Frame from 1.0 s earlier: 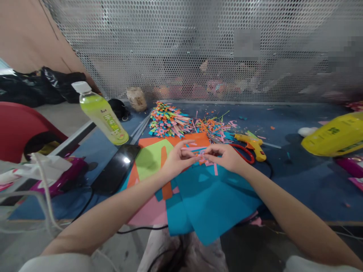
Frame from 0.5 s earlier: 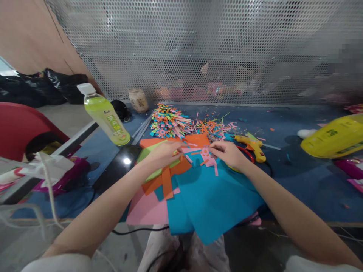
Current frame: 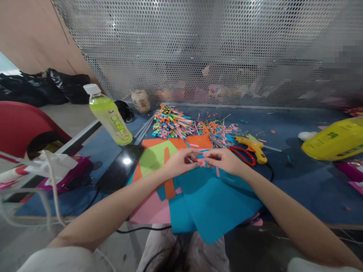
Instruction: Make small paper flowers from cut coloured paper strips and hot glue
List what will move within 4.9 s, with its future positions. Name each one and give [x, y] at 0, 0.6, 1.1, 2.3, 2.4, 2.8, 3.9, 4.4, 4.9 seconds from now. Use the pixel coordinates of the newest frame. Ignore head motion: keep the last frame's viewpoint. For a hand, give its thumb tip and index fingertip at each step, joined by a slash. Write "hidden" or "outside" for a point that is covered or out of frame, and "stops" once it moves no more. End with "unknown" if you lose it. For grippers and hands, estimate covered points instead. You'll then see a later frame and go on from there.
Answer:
small pink paper flower: [201, 162] [206, 157] [205, 163] [205, 168] stops
small blue paper strip: [188, 144] [187, 144] hidden hidden hidden [199, 155] [200, 154] [203, 151] [200, 157]
left hand: [202, 163]/[202, 154] [183, 150]/[186, 141] [170, 143]/[171, 139] [184, 148]/[190, 135] [184, 147]/[189, 135] [202, 163]/[195, 139] [201, 166]/[202, 136] [198, 161]/[199, 135] [200, 163]/[200, 144]
right hand: [204, 159]/[204, 163] [206, 155]/[207, 157] [205, 162]/[204, 161] [206, 159]/[199, 153] [206, 159]/[200, 153] [204, 157]/[200, 146] [204, 155]/[204, 147] [213, 147]/[213, 149] [205, 158]/[204, 162]

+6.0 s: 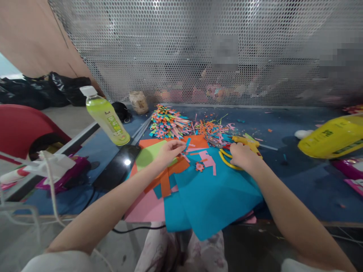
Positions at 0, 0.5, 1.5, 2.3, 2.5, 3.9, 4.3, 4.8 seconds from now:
small blue paper strip: [188, 144] [187, 143] [186, 136] [188, 136] [188, 136] [170, 130] stops
scissors with red and yellow handles: [228, 153] [231, 141] [212, 153] [212, 153] [212, 153] [205, 158] stops
left hand: [189, 146]/[187, 147] [185, 146]/[185, 143] [182, 138]/[180, 137] [186, 141]/[183, 140] [186, 140]/[184, 139] [169, 134]/[167, 129] stops
right hand: [226, 156]/[225, 150] [228, 139]/[239, 135] [206, 156]/[213, 156] [208, 154]/[212, 155] [207, 153]/[214, 154] [200, 164]/[204, 164] [199, 166]/[199, 163] [199, 166]/[202, 165]

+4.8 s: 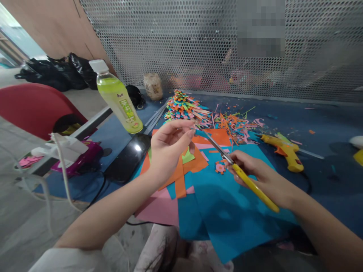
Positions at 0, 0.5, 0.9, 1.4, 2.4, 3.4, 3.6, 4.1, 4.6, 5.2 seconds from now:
small blue paper strip: [197, 127] [197, 126] [197, 126] [194, 126] [198, 134] [199, 131] [198, 134] stops
scissors with red and yellow handles: [234, 165] [234, 166] [234, 166] [237, 165] [236, 168] [238, 162] [238, 163] [244, 170] [245, 172] [245, 173]
left hand: [196, 131]/[194, 125] [195, 131]/[193, 125] [195, 130]/[193, 124] [190, 122]/[186, 109] [196, 129]/[196, 119] [197, 128]/[194, 120] [197, 128]/[195, 120] [196, 131]/[193, 121] [197, 134]/[196, 124] [198, 134]/[195, 125]
right hand: [228, 173]/[229, 170] [228, 173]/[230, 172] [228, 174]/[230, 171] [231, 173]/[227, 165] [231, 177]/[233, 174] [235, 166]/[229, 162] [234, 171]/[226, 164] [239, 178]/[230, 168] [239, 178]/[230, 165] [240, 180]/[227, 163]

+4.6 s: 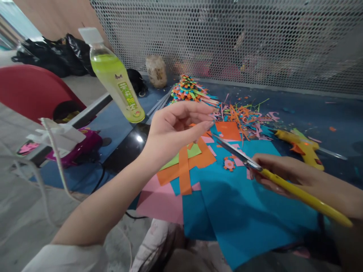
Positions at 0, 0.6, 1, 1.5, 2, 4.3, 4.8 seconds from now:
small blue paper strip: [214, 128] [213, 128] [213, 128] [214, 127] [214, 128] [210, 121] [223, 146]
scissors with red and yellow handles: [263, 172] [263, 172] [264, 173] [263, 172] [262, 171] [267, 156] [257, 154]
left hand: [213, 125]/[212, 112] [214, 125]/[211, 113] [213, 124]/[211, 114] [212, 125]/[211, 114] [214, 126]/[212, 114] [207, 120]/[206, 109] [224, 150]/[224, 144]
right hand: [257, 178]/[242, 163] [259, 181]/[240, 160] [259, 181]/[241, 163] [257, 180]/[239, 163] [257, 181]/[237, 163] [257, 163]/[261, 169] [253, 158]/[262, 154]

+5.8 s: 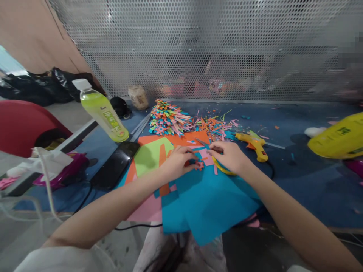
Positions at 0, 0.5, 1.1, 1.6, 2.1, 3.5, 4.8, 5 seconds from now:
small pink paper flower: [200, 165] [201, 170] [193, 149] [195, 153] [194, 153] [191, 164] stops
small blue paper strip: [208, 148] [207, 150] [200, 153] [199, 157] [197, 157] [197, 156] [187, 150] [186, 148]
yellow hot glue gun: [255, 144] [255, 144] [255, 144] [255, 144] [255, 144] [255, 144] [265, 111] [268, 102]
left hand: [198, 166]/[198, 161] [201, 174]/[197, 166] [191, 151]/[189, 146] [196, 155]/[195, 149] [194, 153]/[193, 147] [196, 158]/[195, 157] [191, 151]/[185, 152] [189, 150]/[186, 148]
right hand: [210, 151]/[209, 154] [208, 152]/[207, 157] [201, 160]/[200, 161] [200, 160]/[195, 160] [199, 162]/[195, 162] [198, 163]/[199, 166] unknown

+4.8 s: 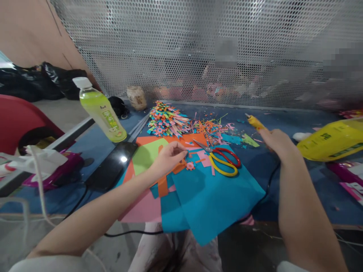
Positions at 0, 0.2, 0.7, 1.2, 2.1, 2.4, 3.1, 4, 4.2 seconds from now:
yellow hot glue gun: [260, 115] [262, 108] [217, 131] [217, 131] [216, 132] [216, 132] [217, 132] [231, 122] [245, 135]
left hand: [191, 152]/[185, 153] [189, 151]/[186, 149] [189, 148]/[184, 137] [187, 150]/[183, 137] [186, 150]/[174, 129] [185, 150]/[174, 129] [184, 149]/[173, 129] [184, 147]/[175, 129] [186, 148]/[178, 131]

